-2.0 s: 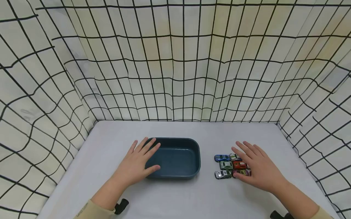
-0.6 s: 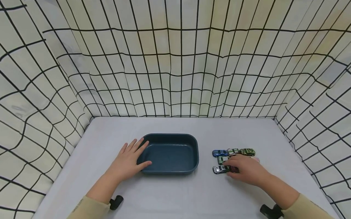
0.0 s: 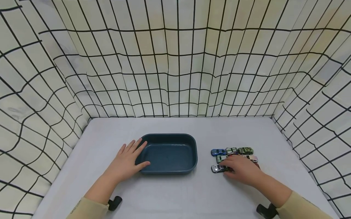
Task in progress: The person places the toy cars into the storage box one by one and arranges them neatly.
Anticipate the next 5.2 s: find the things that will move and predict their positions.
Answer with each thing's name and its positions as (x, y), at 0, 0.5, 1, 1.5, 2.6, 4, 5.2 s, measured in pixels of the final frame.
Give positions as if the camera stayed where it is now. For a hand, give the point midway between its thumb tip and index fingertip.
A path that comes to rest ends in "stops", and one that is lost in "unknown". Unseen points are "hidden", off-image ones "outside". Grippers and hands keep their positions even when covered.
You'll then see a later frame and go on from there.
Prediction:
white toy car with dark green rear: (219, 168) (218, 169) (217, 170) (217, 166) (194, 143) (154, 146) (155, 147)
right hand: (214, 169) (213, 171) (211, 171) (211, 167) (188, 144) (149, 147) (151, 146)

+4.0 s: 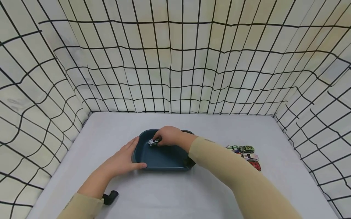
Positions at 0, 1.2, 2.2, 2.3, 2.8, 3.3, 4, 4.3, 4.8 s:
right hand: (150, 143) (151, 142) (150, 142) (150, 142) (151, 141) (158, 136) (202, 142) (216, 147) (216, 156)

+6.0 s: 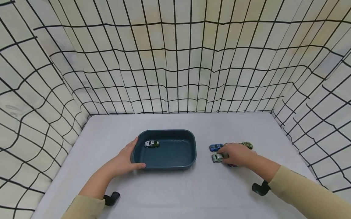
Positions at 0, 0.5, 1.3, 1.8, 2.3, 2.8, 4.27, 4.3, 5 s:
pale green toy car: (218, 158) (220, 156) (202, 141) (172, 140) (157, 147) (158, 153) (149, 151) stops
right hand: (213, 158) (214, 155) (196, 142) (167, 141) (152, 147) (152, 152) (148, 150) (148, 150) (150, 143)

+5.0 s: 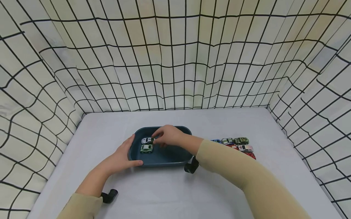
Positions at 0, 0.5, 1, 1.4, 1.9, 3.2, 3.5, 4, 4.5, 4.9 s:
blue toy car: (216, 141) (216, 141) (216, 141) (216, 141) (212, 143) (210, 134) (206, 132) (188, 135) (163, 150) (156, 156)
right hand: (147, 140) (166, 131) (202, 135) (206, 141) (208, 143) (204, 135) (201, 134) (183, 137) (159, 150) (153, 156)

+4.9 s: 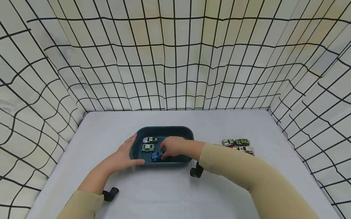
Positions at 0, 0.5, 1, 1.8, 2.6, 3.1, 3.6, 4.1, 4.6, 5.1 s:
blue toy car: (158, 156) (155, 158) (150, 157) (148, 157) stops
right hand: (154, 155) (151, 156) (150, 156) (149, 156) (149, 151) (162, 134) (198, 133) (222, 136) (221, 141) (220, 140)

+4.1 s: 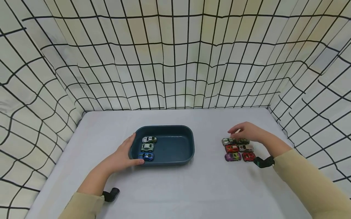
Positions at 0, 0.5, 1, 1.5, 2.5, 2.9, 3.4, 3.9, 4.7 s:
white and green striped toy car: (228, 141) (228, 141) (226, 139) (226, 138) (201, 130) (176, 133) (167, 141) (167, 144) (165, 141)
right hand: (222, 135) (221, 140) (220, 138) (218, 139) (192, 131) (169, 134) (161, 140) stops

